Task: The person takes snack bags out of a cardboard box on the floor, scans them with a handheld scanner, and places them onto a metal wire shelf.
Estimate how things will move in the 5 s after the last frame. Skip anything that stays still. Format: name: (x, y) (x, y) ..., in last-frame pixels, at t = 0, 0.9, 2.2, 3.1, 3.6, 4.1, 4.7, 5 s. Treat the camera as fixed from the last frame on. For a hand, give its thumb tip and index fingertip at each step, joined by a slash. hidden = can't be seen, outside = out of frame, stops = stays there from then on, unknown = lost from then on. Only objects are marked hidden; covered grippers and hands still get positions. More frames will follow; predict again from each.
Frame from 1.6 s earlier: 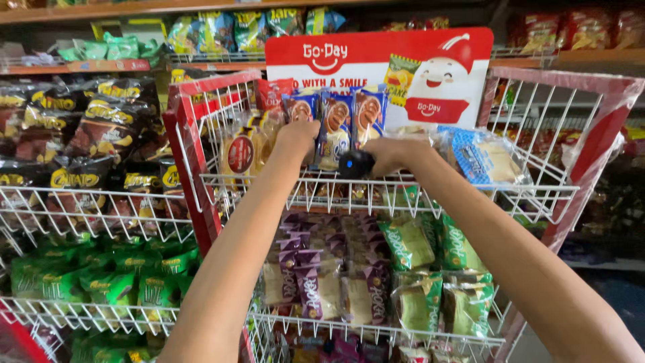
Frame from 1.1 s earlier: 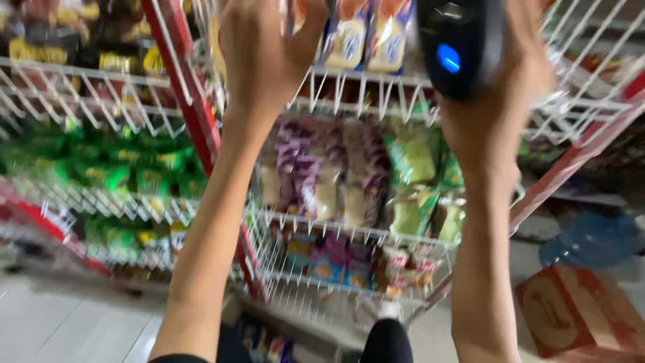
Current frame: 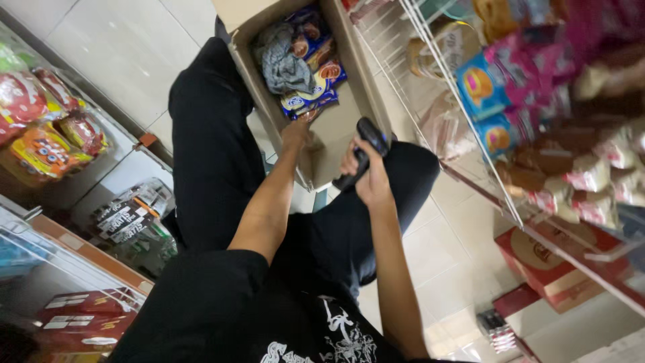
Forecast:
black handheld barcode scanner: (367, 143) (394, 169) (374, 352) outside hidden hidden hidden hidden
blue roll cake snack bag: (310, 98) (348, 125) (350, 239) outside outside hidden hidden hidden
left hand: (310, 135)/(306, 120) (338, 108)/(340, 103) (344, 233)/(375, 242) (448, 329)/(438, 330) outside unknown
right hand: (359, 141)/(355, 147) (376, 170)/(379, 176) outside/(377, 347) outside unknown

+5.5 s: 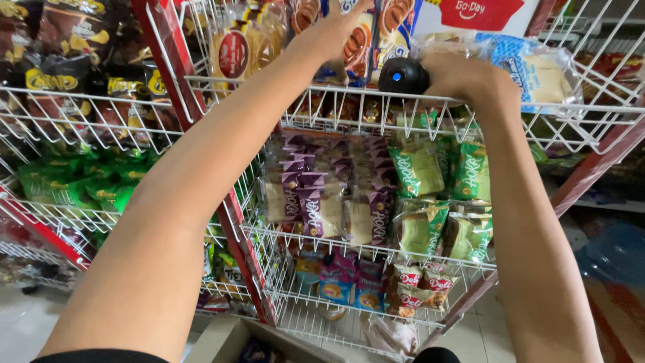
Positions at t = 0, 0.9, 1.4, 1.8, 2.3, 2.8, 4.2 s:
black handheld barcode scanner: (403, 77) (412, 68) (419, 59) (416, 59) (417, 55) hidden outside
blue roll cake snack bag: (353, 42) (350, 30) (352, 10) (354, 17) (340, 63) hidden hidden
left hand: (341, 85)/(362, 5) (351, 80)/(375, 25) (348, 61)/(380, 2) (372, 29)/(378, 0) (359, 54)/(359, 26) (248, 290)/(244, 288) outside
right hand: (429, 103)/(422, 89) (431, 96)/(432, 89) (420, 89)/(423, 71) (424, 89)/(429, 76) (424, 89)/(424, 69) unknown

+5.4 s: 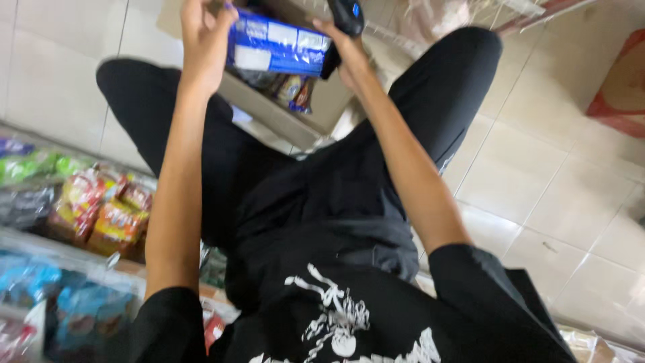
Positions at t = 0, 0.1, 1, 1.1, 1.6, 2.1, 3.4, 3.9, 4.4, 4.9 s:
black handheld barcode scanner: (345, 18) (337, 16) (348, 59) (329, 80) (304, 99) (342, 81) hidden outside outside outside
blue roll cake snack bag: (279, 45) (276, 54) (246, 62) (236, 63) (244, 89) (292, 101) hidden hidden hidden outside
left hand: (241, 20)/(235, 3) (230, 29)/(219, 13) (253, 68)/(248, 62) (238, 69)/(235, 64) (239, 96)/(234, 89) (295, 112)/(287, 98) unknown
right hand: (318, 27)/(325, 31) (315, 33)/(321, 35) (329, 63)/(334, 69) (316, 85)/(320, 90) (291, 109)/(298, 118) (324, 104)/(330, 87) unknown

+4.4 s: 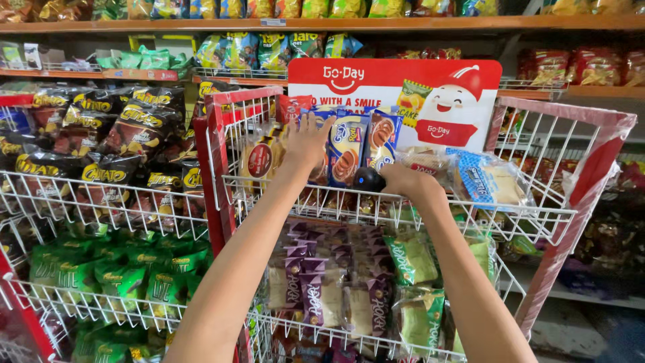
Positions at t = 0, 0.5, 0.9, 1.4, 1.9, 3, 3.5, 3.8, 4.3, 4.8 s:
black handheld barcode scanner: (369, 179) (368, 196) (367, 183) (368, 187) (370, 186) outside outside outside outside outside
blue roll cake snack bag: (317, 149) (314, 167) (314, 154) (314, 158) (312, 165) hidden hidden hidden hidden hidden
left hand: (322, 147)/(330, 121) (310, 179)/(337, 132) (309, 155)/(326, 117) (309, 170)/(322, 122) (330, 187)/(345, 124) outside outside outside outside outside
right hand: (383, 197)/(384, 185) (382, 210)/(381, 198) (382, 202)/(381, 192) (381, 203)/(383, 191) (387, 202)/(389, 187) outside outside outside outside outside

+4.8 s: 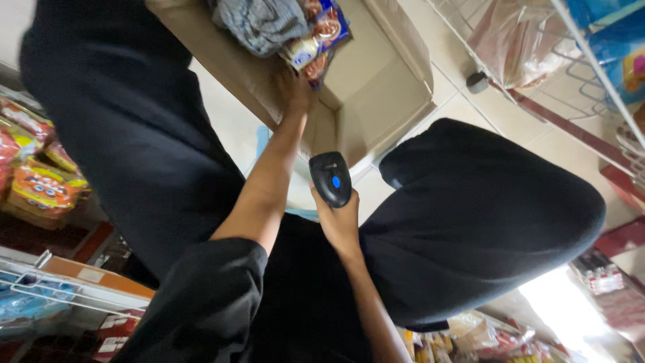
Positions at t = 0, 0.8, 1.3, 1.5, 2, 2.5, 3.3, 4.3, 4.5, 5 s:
black handheld barcode scanner: (331, 179) (352, 169) (410, 206) (420, 226) (359, 202) (355, 184) outside hidden hidden hidden
blue roll cake snack bag: (315, 40) (321, 87) (423, 345) outside (355, 261) (347, 216) hidden hidden hidden hidden
left hand: (312, 77)/(299, 57) (335, 109)/(331, 69) (313, 267)/(357, 212) (254, 275)/(296, 231) (327, 188)/(337, 147) (312, 162)/(320, 124) outside unknown
right hand: (313, 185)/(314, 186) (328, 175)/(330, 185) (408, 195)/(398, 192) (384, 225)/(392, 216) (339, 211)/(362, 196) (352, 201)/(360, 190) outside unknown

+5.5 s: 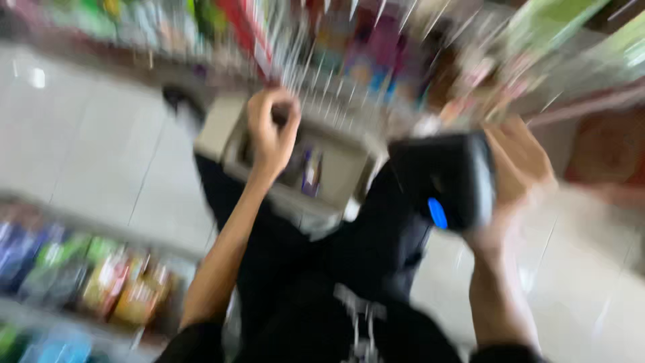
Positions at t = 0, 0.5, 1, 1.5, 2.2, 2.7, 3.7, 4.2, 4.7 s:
black handheld barcode scanner: (443, 179) (322, 170) (326, 181) (338, 186) (334, 163) (328, 167) (362, 175) (467, 177) hidden
blue roll cake snack bag: hidden (313, 135) (313, 135) (331, 132) (314, 148) (271, 183) (323, 188) (415, 237) hidden
left hand: (295, 113)/(287, 103) (317, 159)/(306, 147) (332, 159)/(318, 149) (337, 148)/(322, 143) (332, 165)/(333, 166) (296, 185)/(296, 163) (334, 200)/(336, 187) (387, 199)/(395, 168) unknown
right hand: (438, 143)/(453, 119) (337, 176)/(338, 172) (334, 184)/(339, 183) (342, 186)/(349, 185) (345, 170)/(343, 161) (333, 181)/(330, 167) (356, 188)/(360, 180) (417, 187)/(431, 174) unknown

